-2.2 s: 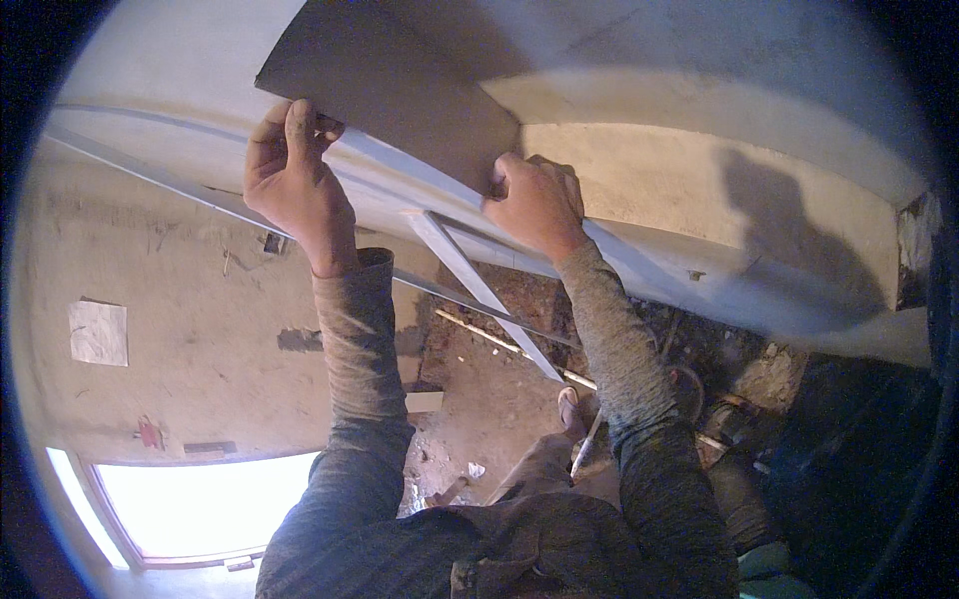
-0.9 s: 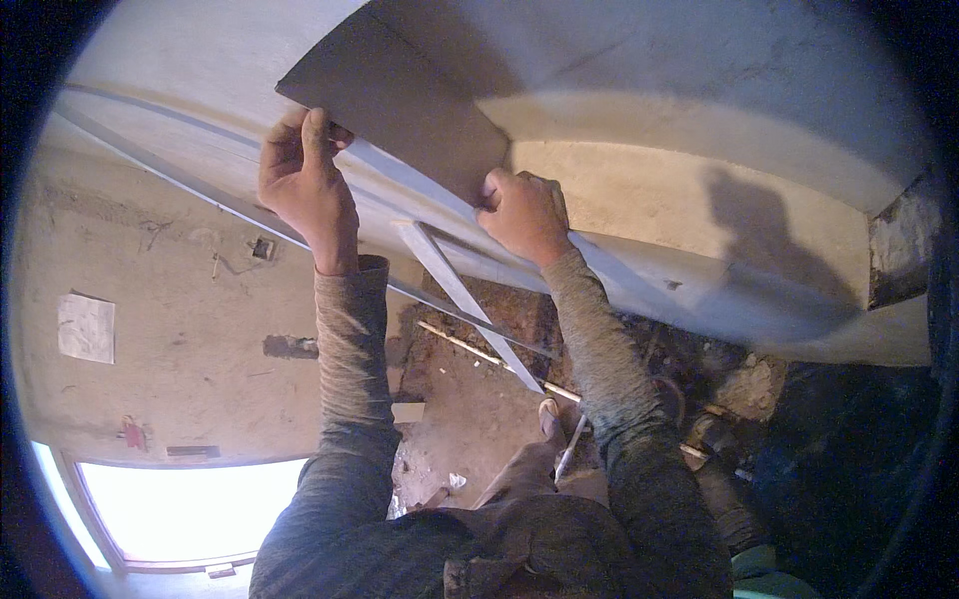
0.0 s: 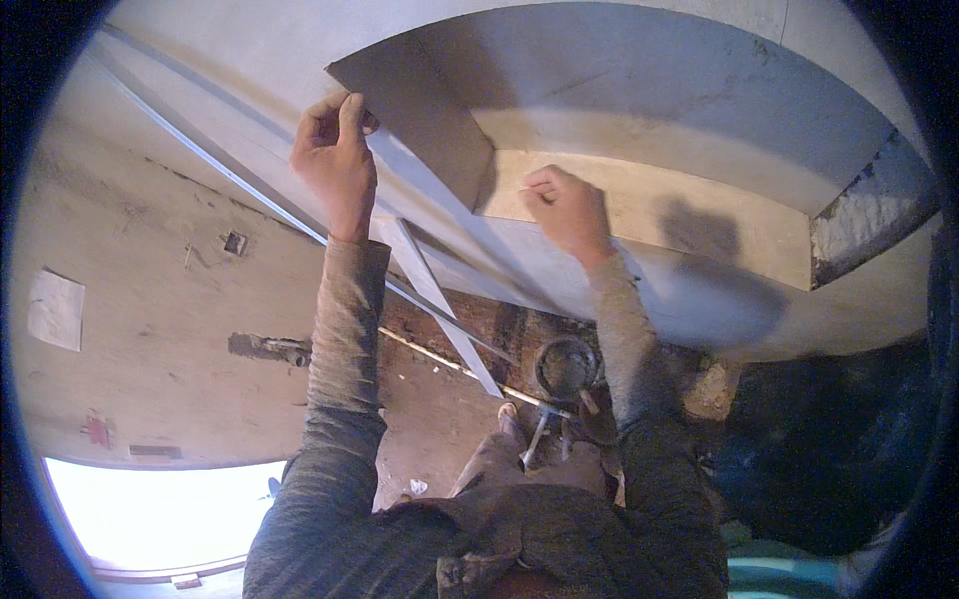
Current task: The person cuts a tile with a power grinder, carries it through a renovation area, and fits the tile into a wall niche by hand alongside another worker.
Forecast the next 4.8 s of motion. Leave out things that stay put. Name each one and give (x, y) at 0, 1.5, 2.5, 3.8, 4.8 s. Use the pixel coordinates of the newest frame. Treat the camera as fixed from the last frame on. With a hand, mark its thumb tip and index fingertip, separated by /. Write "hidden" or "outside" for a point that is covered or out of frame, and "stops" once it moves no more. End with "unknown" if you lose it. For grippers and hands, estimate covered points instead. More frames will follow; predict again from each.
right hand: (526, 194)/(533, 185) (440, 100)/(436, 83) (430, 96)/(427, 86) (430, 67)/(427, 57) (473, 105)/(481, 100)

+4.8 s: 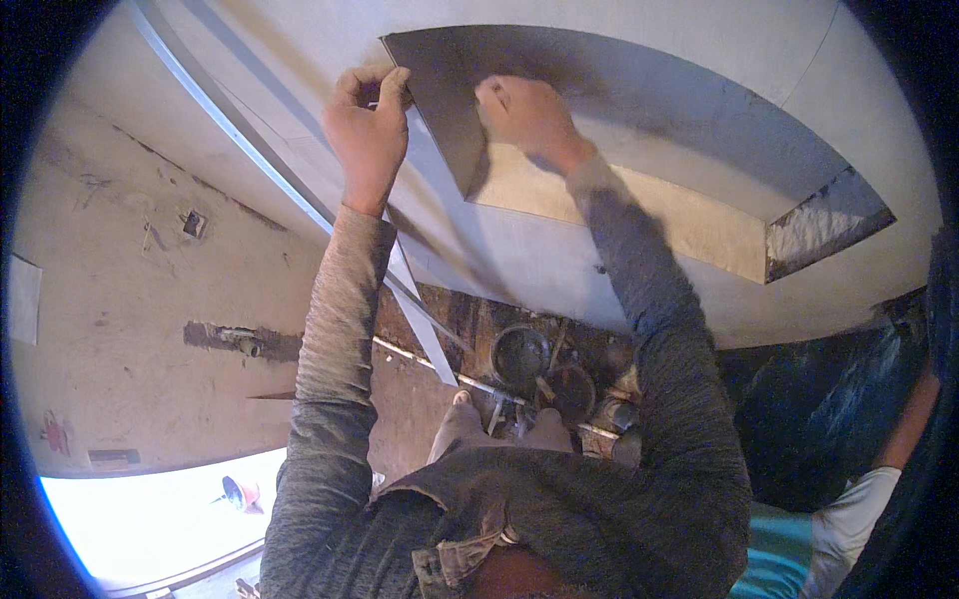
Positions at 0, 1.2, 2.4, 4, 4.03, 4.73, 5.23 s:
rectangular beige tile: (442, 108) (435, 103) (431, 94) stops
left hand: (401, 72)/(394, 78) (391, 72)/(384, 71) (390, 75)/(379, 73) stops
right hand: (484, 98)/(489, 94) (453, 199)/(470, 187) stops

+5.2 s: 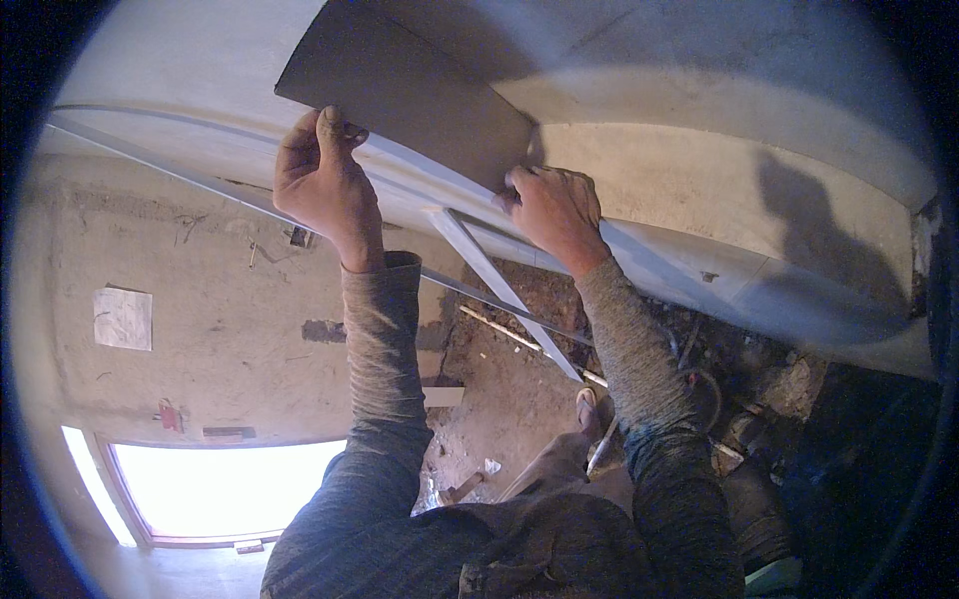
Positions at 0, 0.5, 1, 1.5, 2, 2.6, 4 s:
right hand: (497, 204)/(517, 187) (503, 203)/(518, 187) (515, 205)/(517, 195) (517, 200)/(518, 193) (513, 201)/(519, 190) (511, 199)/(518, 188) (500, 198)/(510, 189)

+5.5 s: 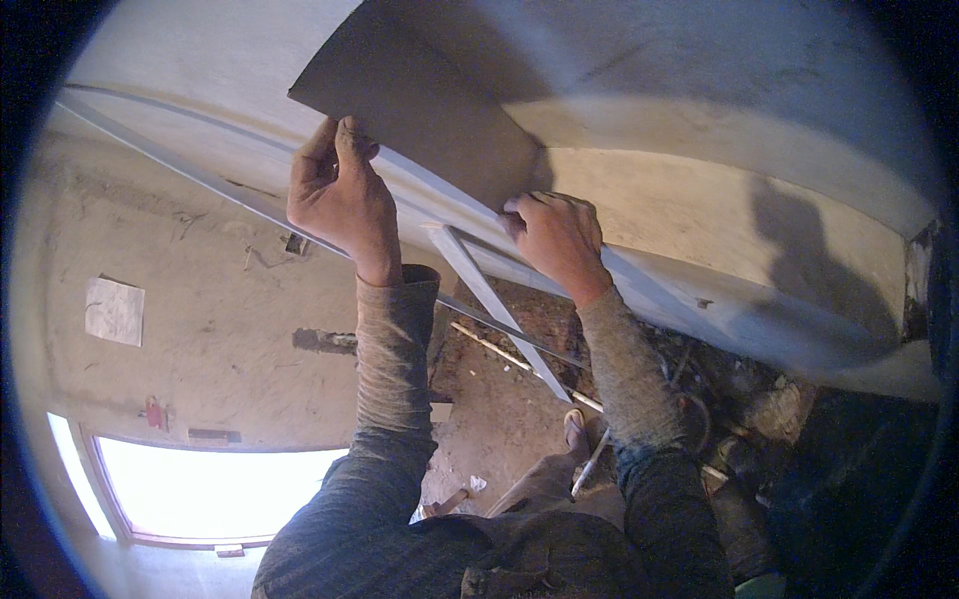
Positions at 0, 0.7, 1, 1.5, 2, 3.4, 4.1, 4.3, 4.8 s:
left hand: (347, 122)/(337, 120) (355, 128)/(338, 119) (356, 128)/(337, 117) (357, 127)/(337, 115) (360, 128)/(342, 115) (367, 127)/(351, 119) stops

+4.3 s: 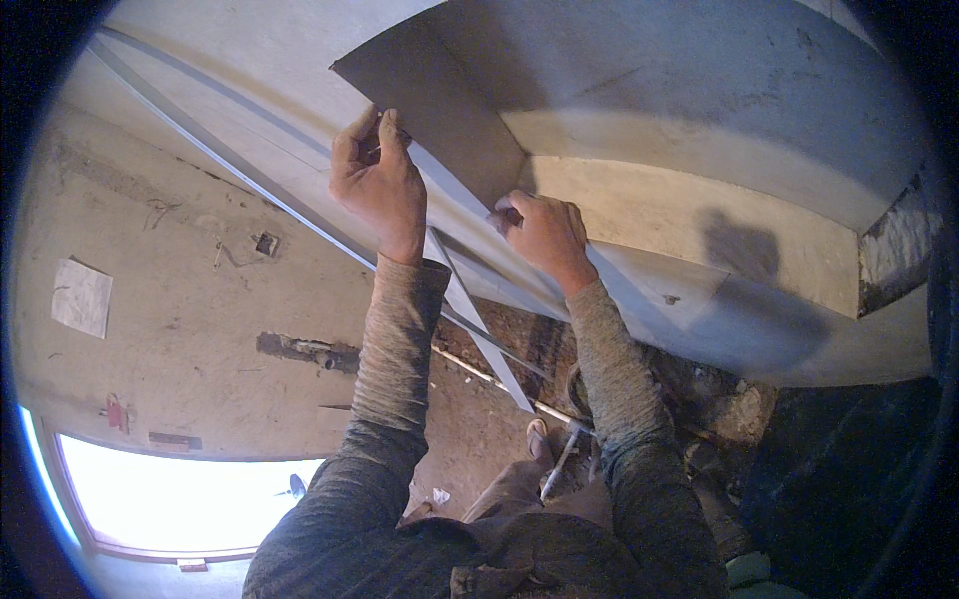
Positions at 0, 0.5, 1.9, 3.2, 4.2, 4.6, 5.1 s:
rectangular beige tile: (437, 112) (440, 107) (438, 106) (467, 115) (494, 124) (408, 263) (310, 452)
left hand: (391, 111)/(379, 108) (386, 112)/(374, 108) (387, 109)/(374, 107) (427, 113)/(416, 109) (414, 192)/(402, 174) (305, 376)/(284, 366) (289, 476)/(285, 471)
right hand: (493, 222)/(507, 209) (499, 222)/(503, 211) (503, 157)/(507, 128) (519, 134)/(529, 111) (551, 166)/(548, 159) (520, 292)/(525, 294) (347, 437)/(351, 439)

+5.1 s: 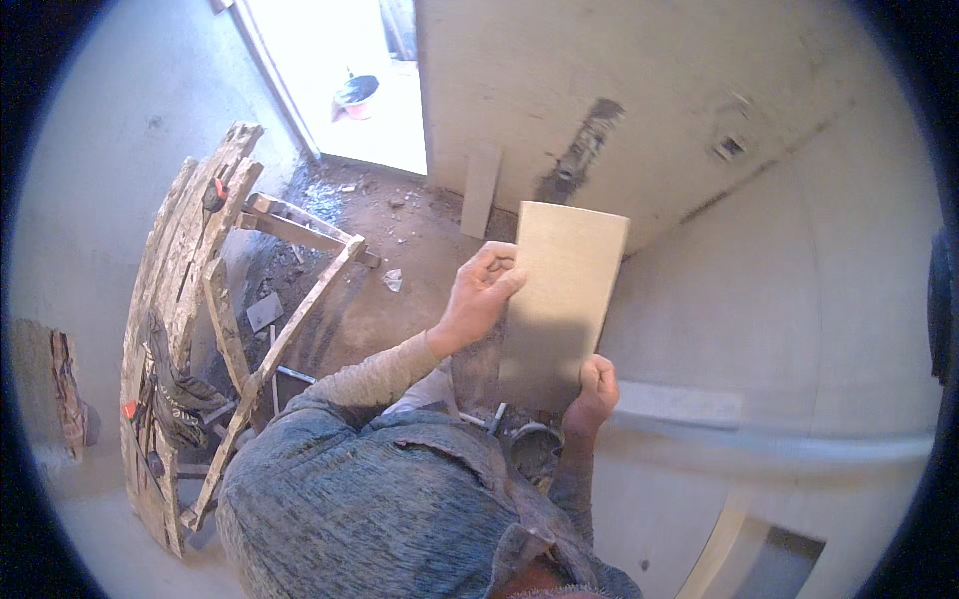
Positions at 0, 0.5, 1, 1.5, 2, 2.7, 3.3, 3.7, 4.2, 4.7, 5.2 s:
rectangular beige tile: (562, 307) (398, 167) (345, 91) (325, 45) (332, 15) outside outside outside outside outside outside
left hand: (523, 275)/(521, 256) (367, 143)/(360, 135) (316, 90)/(319, 90) (311, 55)/(319, 59) (319, 24)/(324, 29) outside outside outside outside outside outside
right hand: (586, 363)/(580, 362) (435, 161)/(432, 167) (364, 54)/(357, 62) (332, 11)/(328, 20) outside outside outside outside outside outside outside

